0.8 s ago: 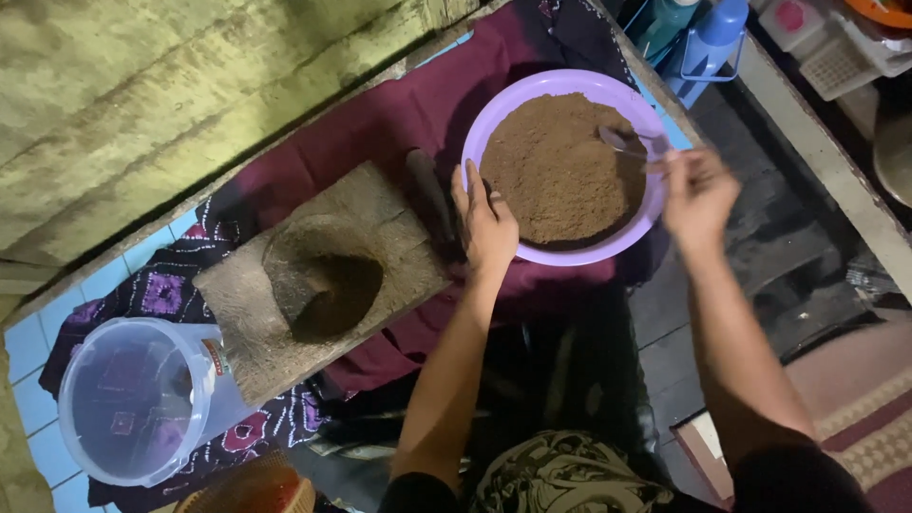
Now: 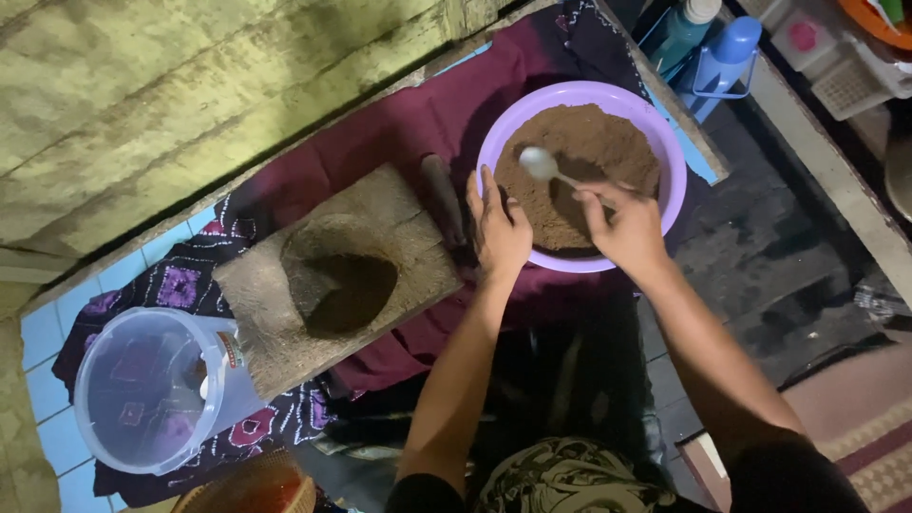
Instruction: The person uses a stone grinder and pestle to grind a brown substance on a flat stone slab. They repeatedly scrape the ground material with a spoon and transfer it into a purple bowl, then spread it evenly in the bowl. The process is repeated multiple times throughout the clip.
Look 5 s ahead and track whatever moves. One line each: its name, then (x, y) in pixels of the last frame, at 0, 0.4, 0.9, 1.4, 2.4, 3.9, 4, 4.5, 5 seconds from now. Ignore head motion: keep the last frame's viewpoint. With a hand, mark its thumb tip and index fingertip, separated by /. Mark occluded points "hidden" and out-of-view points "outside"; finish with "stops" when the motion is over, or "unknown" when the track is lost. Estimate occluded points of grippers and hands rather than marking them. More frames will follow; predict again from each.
metal spoon: (564, 178) (605, 131) (662, 219) (647, 216) (588, 150) hidden hidden hidden hidden
left hand: (511, 204)/(485, 169) (511, 204)/(486, 170) (511, 202)/(482, 168) (503, 206)/(481, 168) (468, 198)/(438, 152) (275, 265)/(260, 250) stops
right hand: (587, 194)/(577, 192) (631, 137)/(618, 135) (694, 219)/(689, 228) (687, 208)/(684, 203) (635, 144)/(622, 144) (385, 281)/(371, 298) (393, 273)/(380, 292) (391, 277)/(373, 286) (369, 282)/(370, 285)

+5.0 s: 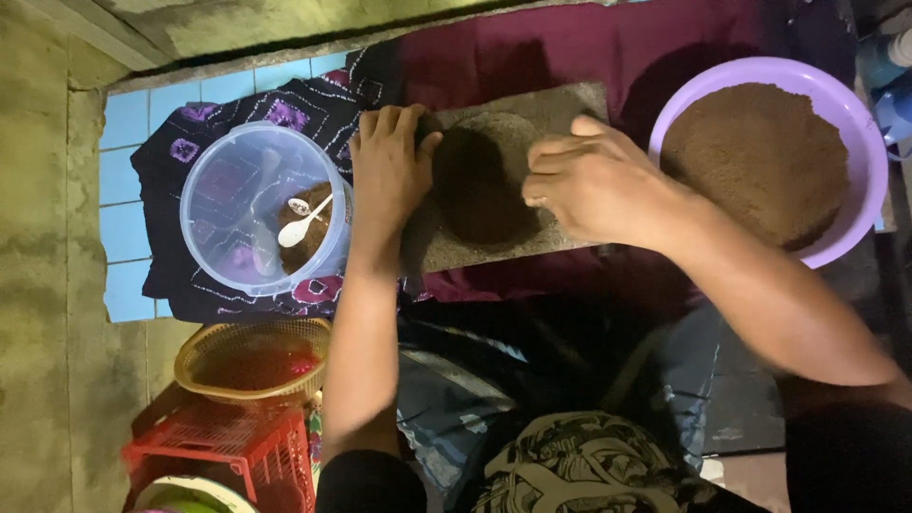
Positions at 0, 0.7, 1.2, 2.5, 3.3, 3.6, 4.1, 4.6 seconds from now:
metal spoon: hidden (519, 149) (521, 148) (519, 181) (530, 168) (537, 156) (541, 141) (577, 142)
left hand: (438, 136)/(423, 116) (438, 137)/(424, 116) (441, 135)/(425, 114) (440, 126)/(425, 107) (413, 112)/(427, 100) (403, 137)/(421, 114) (406, 157)/(427, 129) (447, 148)/(501, 107)
right hand: (543, 191)/(539, 195) (507, 166)/(517, 175) (521, 188)/(514, 189) (550, 175)/(531, 178) (563, 156)/(546, 160) (575, 151)/(551, 153) (586, 127)/(559, 132) (625, 124)/(602, 126)

